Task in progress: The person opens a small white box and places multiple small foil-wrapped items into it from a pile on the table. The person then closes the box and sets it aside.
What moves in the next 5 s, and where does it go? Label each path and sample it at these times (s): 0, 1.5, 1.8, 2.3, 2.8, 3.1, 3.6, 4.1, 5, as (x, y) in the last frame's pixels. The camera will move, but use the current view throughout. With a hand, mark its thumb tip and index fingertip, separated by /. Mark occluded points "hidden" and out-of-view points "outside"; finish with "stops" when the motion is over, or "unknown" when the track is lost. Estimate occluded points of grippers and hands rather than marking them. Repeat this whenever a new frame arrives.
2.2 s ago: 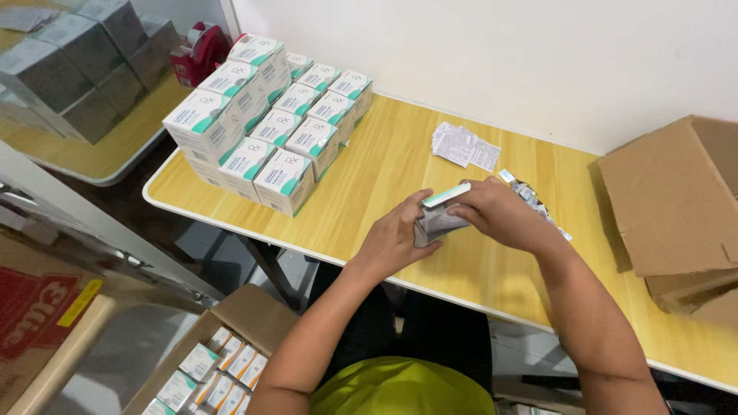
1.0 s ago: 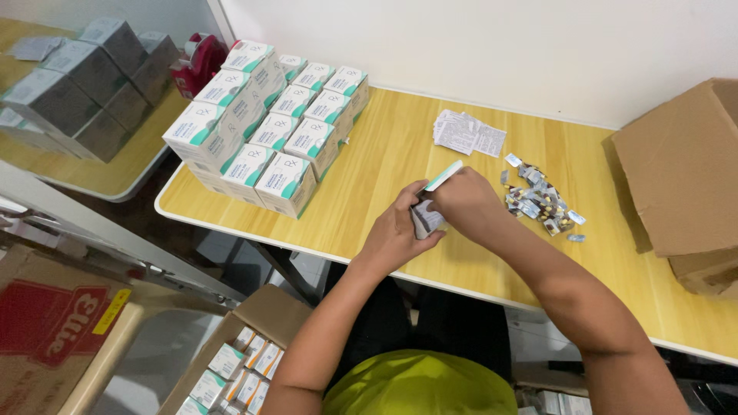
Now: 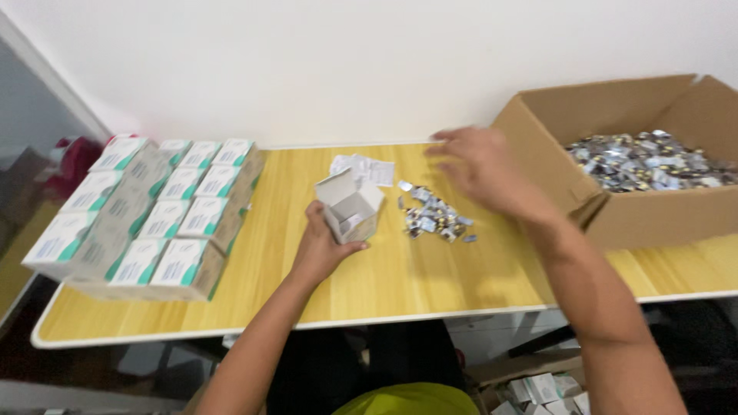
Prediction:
handful of foil-wrapped capsules: hidden (609, 158) (618, 138) (504, 106) (428, 202) (435, 211) hidden hidden hidden
left hand: (366, 245)/(322, 203) (530, 230)/(522, 192) (454, 211)/(445, 195) (396, 189)/(393, 182) (412, 197)/(403, 186) (408, 191)/(402, 181) (427, 191)/(424, 184) (567, 227)/(566, 181) (458, 208)/(450, 181)
right hand: (446, 168)/(434, 155) (594, 171)/(587, 164) (596, 148)/(594, 140) (506, 113)/(493, 103) (424, 213)/(414, 197) (440, 229)/(426, 201) (448, 186)/(439, 186) (577, 176)/(574, 170) (591, 129)/(583, 122)

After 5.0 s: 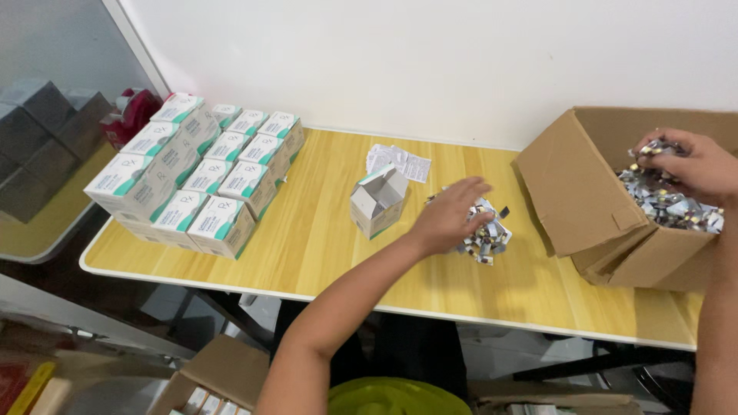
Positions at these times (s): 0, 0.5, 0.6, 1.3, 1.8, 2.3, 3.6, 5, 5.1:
small white carton with teal trim: (378, 205) (378, 205) (378, 205) (378, 205) (369, 200) (385, 202) (403, 203) (428, 188) (428, 187)
handful of foil-wrapped capsules: (655, 156) (497, 175) (483, 191) (467, 213) hidden hidden hidden hidden hidden
left hand: (489, 215)/(485, 189) (434, 195)/(433, 186) (434, 196)/(432, 186) (454, 223)/(455, 198) (394, 217)/(391, 193) (404, 220)/(408, 199) (423, 218)/(398, 189) (433, 196)/(422, 165) (431, 190)/(419, 165)
right hand: (644, 161)/(636, 152) (488, 180)/(482, 172) (474, 199)/(467, 191) (464, 230)/(461, 205) (459, 227)/(457, 207) (457, 224)/(453, 206) (443, 184)/(439, 181) (487, 200)/(477, 196) (498, 201)/(489, 194)

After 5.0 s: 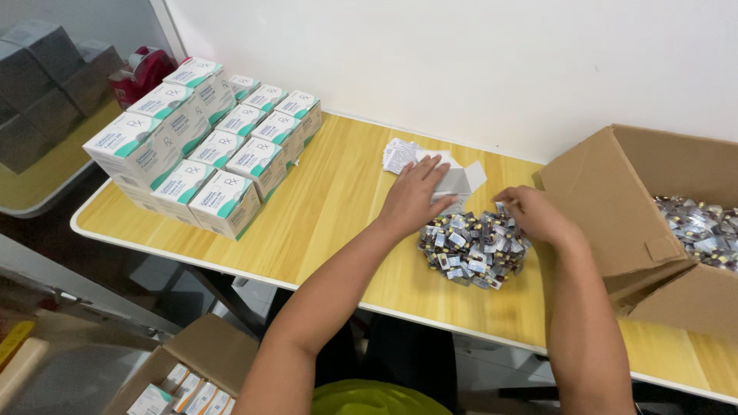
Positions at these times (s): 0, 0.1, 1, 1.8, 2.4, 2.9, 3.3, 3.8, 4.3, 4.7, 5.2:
left hand: (454, 197)/(445, 163) (453, 191)/(444, 162) (420, 230)/(420, 229) (430, 199)/(434, 186) (427, 256)/(422, 246) (445, 191)/(447, 177) (402, 256)/(399, 238) (420, 235)/(416, 227) (419, 217)/(418, 218) (419, 224)/(420, 220) (424, 220)/(428, 217)
right hand: (506, 206)/(496, 202) (517, 209)/(508, 200) (492, 218)/(488, 212) (470, 223)/(466, 221) (477, 189)/(478, 180) (461, 232)/(462, 217) (464, 221)/(467, 211) (496, 178)/(499, 173) (461, 212)/(460, 206) (460, 217)/(460, 211) (469, 174)/(477, 158)

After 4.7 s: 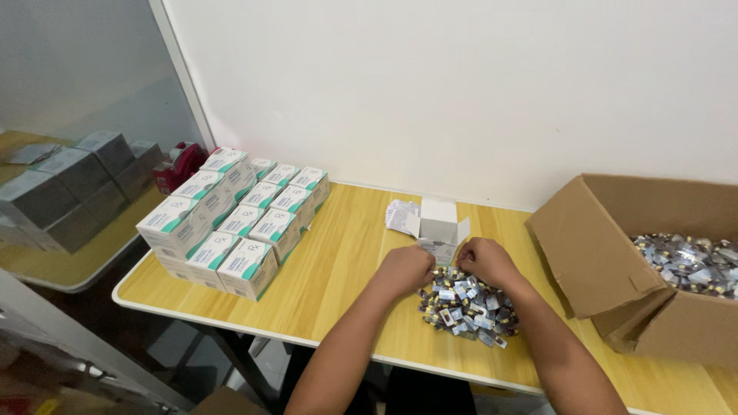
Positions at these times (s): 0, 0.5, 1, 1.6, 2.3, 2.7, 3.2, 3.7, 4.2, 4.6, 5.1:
left hand: (425, 273)/(426, 270) (429, 270)/(432, 267) (430, 264)/(425, 263) (438, 257)/(436, 254) (433, 242)/(426, 239) (420, 281)/(416, 275) (434, 251)/(430, 247) (427, 274)/(427, 266) (432, 239)/(436, 230) (430, 267)/(433, 266) (432, 268)/(432, 269)
right hand: (463, 265)/(463, 260) (462, 225)/(467, 211) (455, 277)/(456, 271) (467, 224)/(468, 219) (460, 265)/(458, 260) (467, 262)/(462, 260) (456, 257)/(456, 251) (459, 257)/(460, 245) (476, 217)/(479, 211) (470, 249)/(476, 246) (466, 223)/(469, 219)

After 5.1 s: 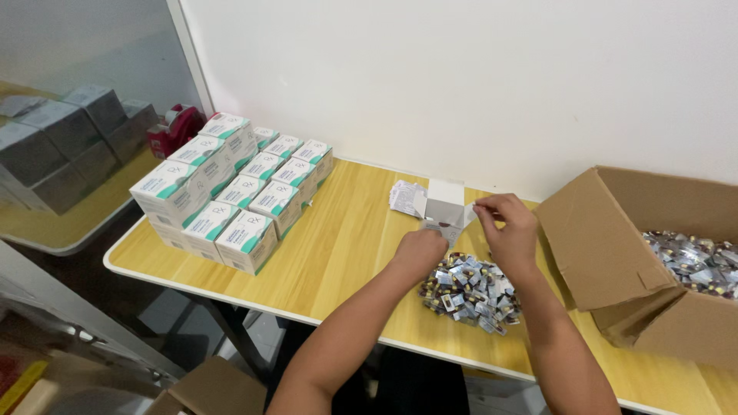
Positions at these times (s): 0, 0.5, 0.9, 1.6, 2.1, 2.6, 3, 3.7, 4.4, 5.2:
left hand: (437, 252)/(436, 252) (450, 232)/(448, 230) (443, 257)/(436, 253) (445, 267)/(439, 259) (438, 257)/(434, 254) (443, 218)/(446, 207) (448, 258)/(451, 258) (438, 242)/(435, 240) (439, 223)/(436, 218) (426, 244)/(426, 245)
right hand: (479, 208)/(482, 204) (495, 256)/(495, 252) (485, 214)/(486, 209) (488, 254)/(487, 252) (474, 227)/(477, 224) (465, 253)/(463, 251) (468, 224)/(471, 219) (460, 254)/(462, 252) (446, 265)/(450, 264) (471, 274)/(459, 265)

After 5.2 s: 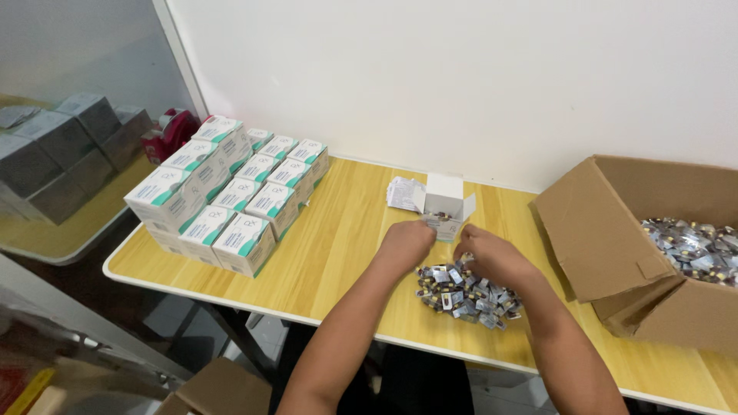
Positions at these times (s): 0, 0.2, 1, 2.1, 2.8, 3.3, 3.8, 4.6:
left hand: (424, 239)/(424, 240) (442, 217)/(440, 217) (440, 255)/(437, 259) (446, 218)/(447, 207) (425, 259)/(421, 258) (447, 220)/(444, 213) (437, 251)/(433, 252) (433, 263)/(429, 262)
right hand: (469, 268)/(457, 259) (464, 262)/(464, 263) (463, 209)/(464, 195) (479, 206)/(479, 200) (471, 251)/(471, 250) (466, 218)/(467, 213) (463, 232)/(464, 228) (460, 257)/(456, 253)

